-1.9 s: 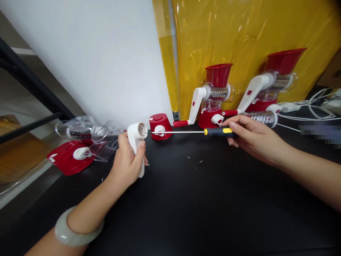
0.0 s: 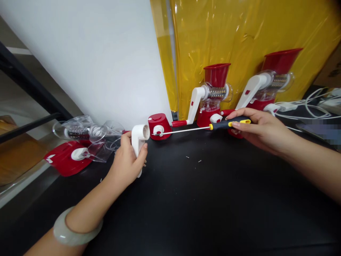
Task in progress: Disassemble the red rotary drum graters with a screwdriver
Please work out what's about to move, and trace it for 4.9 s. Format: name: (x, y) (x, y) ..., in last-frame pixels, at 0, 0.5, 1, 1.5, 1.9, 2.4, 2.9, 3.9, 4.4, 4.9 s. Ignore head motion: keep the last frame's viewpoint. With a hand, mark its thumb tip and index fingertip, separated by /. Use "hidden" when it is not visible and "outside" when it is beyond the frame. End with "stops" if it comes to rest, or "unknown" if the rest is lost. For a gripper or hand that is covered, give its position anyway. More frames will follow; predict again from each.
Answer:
black and yellow screwdriver: (213, 127) (211, 134) (214, 132) (222, 117) (221, 121) (220, 129) (220, 130) (214, 130) (211, 128) (212, 132)
white crank handle with red grip: (139, 143) (143, 144) (146, 145) (182, 149) (142, 137) (142, 138) (142, 139) (139, 138) (136, 136) (134, 135)
small silver screw: (159, 134) (155, 150) (158, 150) (188, 159) stops
left hand: (148, 147)/(137, 137) (155, 152)/(146, 137) (156, 153)/(148, 137) (184, 160)/(185, 141) (151, 139)/(147, 136) (148, 141)/(147, 135) (147, 142)/(147, 135) (146, 141)/(142, 138) (144, 140)/(138, 139) (143, 139)/(135, 137)
right hand: (230, 124)/(229, 119) (226, 130)/(225, 126) (229, 126)/(230, 121) (237, 113)/(241, 109) unknown

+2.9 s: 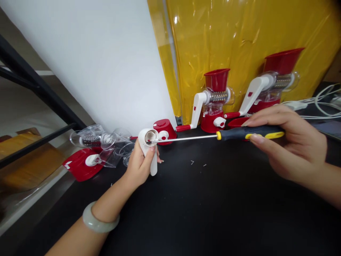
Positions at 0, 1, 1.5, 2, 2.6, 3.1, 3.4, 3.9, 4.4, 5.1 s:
black and yellow screwdriver: (221, 135) (216, 135) (213, 133) (214, 137) (217, 135) (217, 132) (214, 138) (221, 137) (219, 143) (220, 140)
white crank handle with red grip: (148, 145) (145, 144) (142, 142) (141, 141) (144, 140) (142, 140) (141, 140) (141, 144) (136, 143) (134, 142)
left hand: (153, 147)/(152, 141) (152, 146)/(148, 144) (150, 145)/(145, 144) (149, 145)/(141, 143) (151, 147)/(143, 143) (150, 145)/(143, 143) (149, 145)/(141, 143) (149, 146)/(143, 144) (147, 146)/(139, 143) (144, 147)/(134, 141)
right hand: (249, 136)/(250, 129) (245, 131)/(241, 118) (237, 132)/(240, 123) (239, 126)/(230, 133) (247, 115)/(233, 124) (241, 136)/(252, 120) (241, 126)/(231, 130) (264, 137)/(265, 115) (263, 152)/(265, 161) (255, 147)/(267, 146)

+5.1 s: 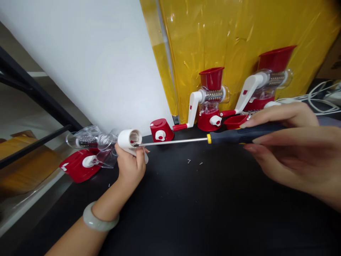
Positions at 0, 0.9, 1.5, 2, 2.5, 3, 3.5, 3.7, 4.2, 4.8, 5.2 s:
white crank handle with red grip: (130, 143) (125, 144) (133, 152) (134, 153) (135, 155) (138, 152) (141, 153) (142, 153) (140, 150) (141, 150) (144, 151)
left hand: (140, 147)/(130, 142) (138, 149)/(122, 138) (142, 152)/(135, 142) unknown
right hand: (244, 145)/(254, 144) (237, 144)/(247, 135) (224, 127)/(222, 133) (231, 120)/(220, 128) (227, 132)/(224, 123) (227, 132)/(227, 127) (223, 131)/(220, 134) (227, 132)/(229, 121) (225, 128)/(222, 130) (229, 124)/(221, 128) (233, 129)/(234, 117)

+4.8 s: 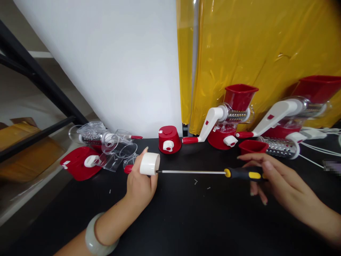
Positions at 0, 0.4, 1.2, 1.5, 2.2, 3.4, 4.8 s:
black and yellow screwdriver: (229, 173) (236, 169) (230, 169) (231, 167) (233, 172) (232, 166) (234, 168)
right hand: (257, 164)/(242, 159) (261, 172)/(263, 156) (268, 167)/(247, 156) (261, 174)/(262, 159) (270, 177)/(267, 156) (259, 174)/(261, 152) (277, 159)/(251, 159)

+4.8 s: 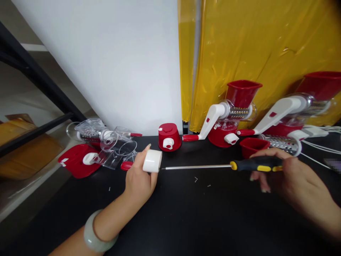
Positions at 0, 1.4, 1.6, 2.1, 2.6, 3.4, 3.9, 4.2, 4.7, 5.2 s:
black and yellow screwdriver: (235, 166) (241, 166) (243, 163) (242, 166) (239, 153) (245, 161) (250, 171) (252, 164) (248, 151) (228, 160)
white crank handle with red grip: (152, 161) (170, 166) (170, 165) (170, 164) (164, 158) (168, 166) (180, 173) (182, 171) (174, 162) (163, 164)
small silver screw: hidden hidden hidden hidden hidden (188, 168) (185, 180) (190, 175) (194, 180) (194, 180)
left hand: (153, 164)/(151, 146) (161, 167)/(171, 154) (162, 167)/(172, 152) (162, 168)/(171, 152) (158, 164)/(162, 148) (170, 173)/(170, 163) (186, 187)/(183, 170) (186, 182)/(184, 168) (181, 174)/(175, 162) (167, 174)/(169, 162)
right hand: (281, 156)/(253, 157) (273, 151)/(266, 156) (274, 149)/(270, 156) (269, 150)/(267, 157) (266, 144)/(266, 150) (273, 147)/(272, 151) (275, 150)/(275, 154) (279, 144)/(278, 150) (276, 140)/(274, 145) (238, 163)/(241, 160)

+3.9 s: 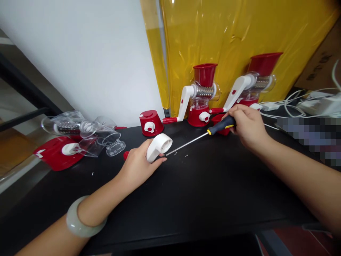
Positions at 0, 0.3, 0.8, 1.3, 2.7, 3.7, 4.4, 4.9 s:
black and yellow screwdriver: (210, 132) (213, 128) (211, 119) (198, 131) (195, 137) stops
white crank handle with red grip: (157, 147) (159, 146) (150, 138) (139, 138) (144, 156) (142, 162) (142, 160) (140, 159)
white plastic crank cover plate: hidden hidden hidden (143, 147) (145, 149) (143, 154) stops
small silver screw: (165, 156) (169, 152) (173, 155) (173, 155) hidden hidden hidden hidden
left hand: (163, 157)/(160, 145) (163, 154)/(162, 144) (157, 147)/(153, 139) (141, 143)/(145, 137) (147, 155)/(148, 146) (148, 160)/(146, 149) (148, 158)/(146, 148) (145, 156)/(143, 143)
right hand: (228, 113)/(228, 116) (232, 109)/(232, 114) (231, 107)/(231, 112) (208, 134)/(212, 132) (149, 154)/(156, 159) (145, 167)/(150, 168) (152, 165)/(154, 167) (150, 160)/(159, 165)

